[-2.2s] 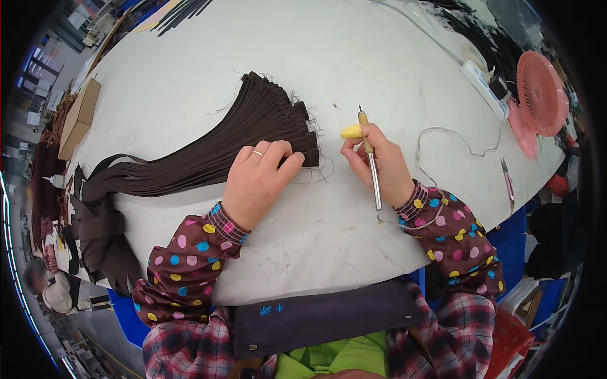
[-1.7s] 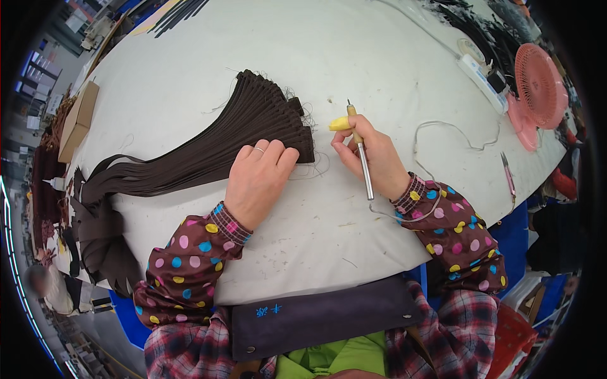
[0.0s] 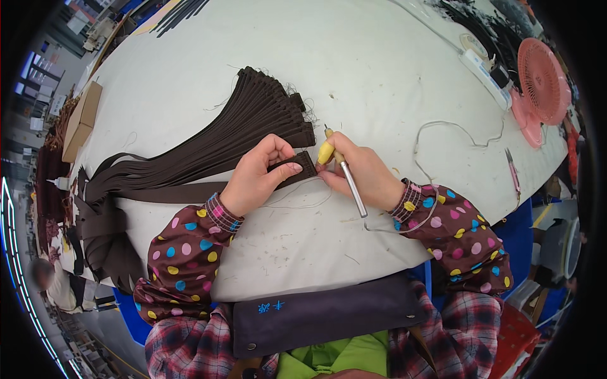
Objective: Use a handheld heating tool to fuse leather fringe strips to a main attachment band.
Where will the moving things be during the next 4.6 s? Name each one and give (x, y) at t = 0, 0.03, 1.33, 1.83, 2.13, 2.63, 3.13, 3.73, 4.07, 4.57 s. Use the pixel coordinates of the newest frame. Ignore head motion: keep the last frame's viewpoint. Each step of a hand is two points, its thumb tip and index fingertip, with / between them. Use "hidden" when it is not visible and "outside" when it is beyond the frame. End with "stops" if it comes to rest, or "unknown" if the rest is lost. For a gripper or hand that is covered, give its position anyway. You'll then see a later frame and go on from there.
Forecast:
pen-shaped heating tool: (346, 172) (348, 171) (375, 155) (386, 138) (367, 144) (365, 144) (363, 144) stops
dark brown strap: (213, 191) (213, 191) (207, 186) (214, 184) (211, 183) (212, 183) (210, 182) (203, 183) stops
left hand: (298, 167)/(289, 157) (298, 167)/(289, 157) (313, 177)/(317, 159) (314, 174)/(311, 167) (308, 163)/(301, 162) (309, 162)/(300, 161) (308, 162)/(300, 160) (305, 173)/(301, 165) (305, 170)/(299, 161) (304, 167)/(300, 160)
right hand: (325, 174)/(329, 156) (325, 173)/(330, 155) (351, 139)/(352, 127) (345, 141)/(340, 138) (325, 159)/(339, 154) (325, 160)/(339, 154) (323, 160)/(338, 153) (321, 162)/(335, 153) stops

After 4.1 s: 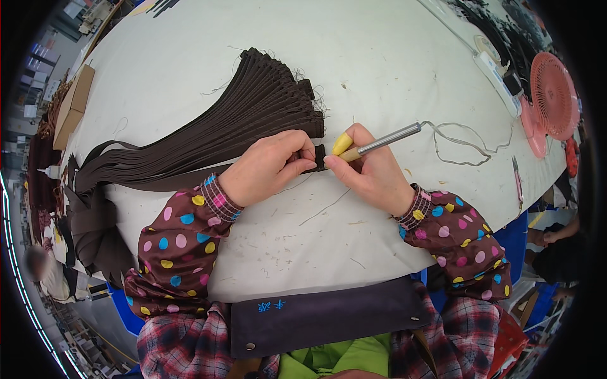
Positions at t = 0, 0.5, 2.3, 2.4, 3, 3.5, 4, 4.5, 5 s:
left hand: (311, 166)/(305, 156) (310, 164)/(306, 156) (311, 150)/(304, 148) (312, 149)/(305, 147) (309, 160)/(306, 150) (315, 167)/(304, 159) (313, 158)/(297, 152) (315, 155)/(297, 152) (307, 157)/(295, 152)

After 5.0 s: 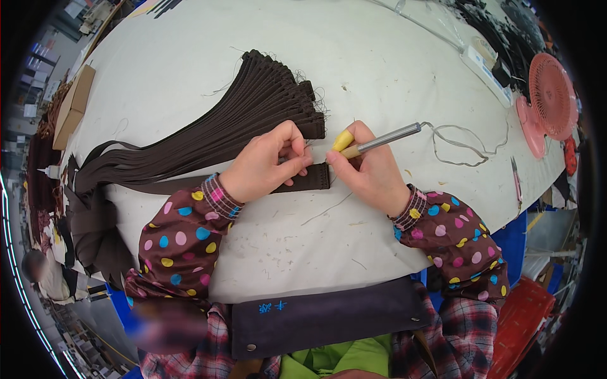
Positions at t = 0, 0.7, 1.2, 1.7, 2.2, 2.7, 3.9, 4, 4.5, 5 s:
pen-shaped heating tool: (373, 144) (399, 134) (398, 165) (385, 167) stops
dark brown strap: (195, 184) (190, 201) (210, 192) (218, 186) (220, 185) (220, 186) (304, 186) (303, 185) (304, 189) (304, 193)
left hand: (307, 159)/(295, 154) (289, 178)/(283, 152) (305, 201)/(294, 178) (317, 189)/(313, 174) (313, 180)/(306, 176) (313, 182)/(306, 178) (319, 179)/(314, 173) (320, 179)/(314, 171) unknown
right hand: (328, 155)/(343, 150) (352, 137)/(365, 136) (348, 173)/(361, 167) (339, 177)/(353, 170) (333, 178)/(350, 171) (332, 179)/(349, 169) (338, 177)/(353, 168) stops

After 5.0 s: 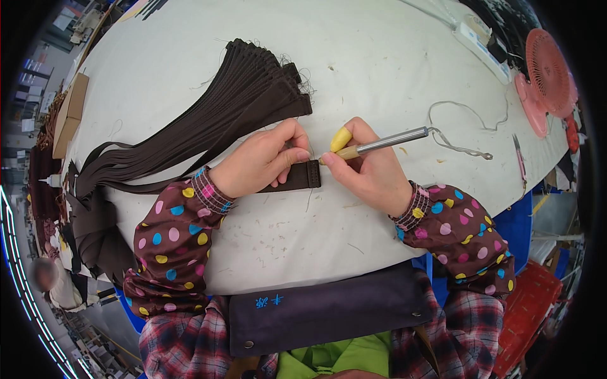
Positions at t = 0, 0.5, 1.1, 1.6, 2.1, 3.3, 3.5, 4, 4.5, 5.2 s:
pen-shaped heating tool: (372, 146) (369, 148) (370, 148) (372, 145) (370, 146) (400, 126) (405, 129) (393, 136) (386, 164) (360, 158)
bundle of dark brown straps: (197, 128) (197, 128) (197, 128) (197, 128) (197, 128) (197, 128) (197, 128) (197, 128) (197, 128) (208, 149)
dark brown strap: (292, 180) (293, 180) (295, 180) (297, 180) (299, 179) (282, 224) stops
dark brown strap: (233, 133) (233, 133) (233, 133) (233, 133) (233, 133) (284, 109) (292, 145) (211, 177) (233, 175) (261, 195)
left hand: (306, 155)/(298, 154) (307, 151)/(299, 152) (307, 153)/(299, 152) (309, 160)/(301, 155) (308, 150)/(299, 149) (266, 110)/(255, 99) (282, 153)/(268, 144) (302, 173)/(305, 148) (174, 132)/(165, 110) (149, 168)/(145, 174)
right hand: (325, 158)/(343, 151) (323, 160)/(339, 150) (324, 158)/(341, 149) (328, 156)/(345, 149) (327, 158)/(344, 149) (350, 127)/(368, 124) (353, 128)/(371, 124) (344, 142)/(358, 136) (341, 147)/(344, 135) (331, 159)/(331, 134)

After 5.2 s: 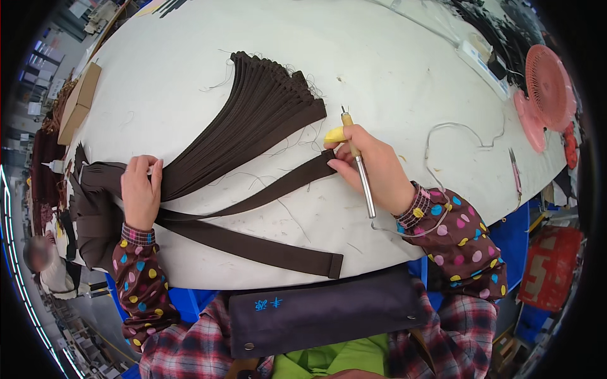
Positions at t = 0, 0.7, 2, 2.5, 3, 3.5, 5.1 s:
pen-shaped heating tool: (360, 166) (373, 158) (371, 170) (396, 145) (391, 141) (389, 144) hidden
bundle of dark brown straps: (216, 150) (228, 142) stops
dark brown strap: (264, 196) (314, 164) (319, 168) (233, 184) stops
left hand: (158, 161)/(153, 166) (316, 170)/(314, 151) (334, 177)/(326, 153) (333, 169)/(325, 165) (329, 163)/(320, 160) stops
right hand: (334, 165)/(334, 142) (342, 158)/(351, 133) (349, 169)/(354, 151) (377, 126)/(376, 114) (351, 159)/(353, 155) (347, 161)/(360, 154) unknown

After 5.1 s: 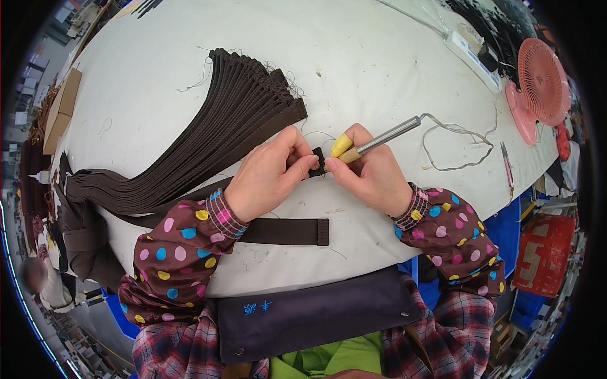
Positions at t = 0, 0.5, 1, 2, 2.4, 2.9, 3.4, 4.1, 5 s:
pen-shaped heating tool: hidden (383, 138) (375, 137) (386, 123) (394, 117) (407, 103) (395, 112) (378, 126) (375, 134)
dark brown strap: (211, 189) (211, 190) (214, 190) (305, 175) (308, 173) stops
left hand: (311, 161)/(300, 158) (311, 155)/(299, 155) (303, 143)/(295, 145) (307, 160)/(302, 145) (310, 157)/(301, 153) (309, 154)/(304, 144) (328, 152)/(321, 152) (309, 163)/(304, 149) (312, 156)/(301, 152)

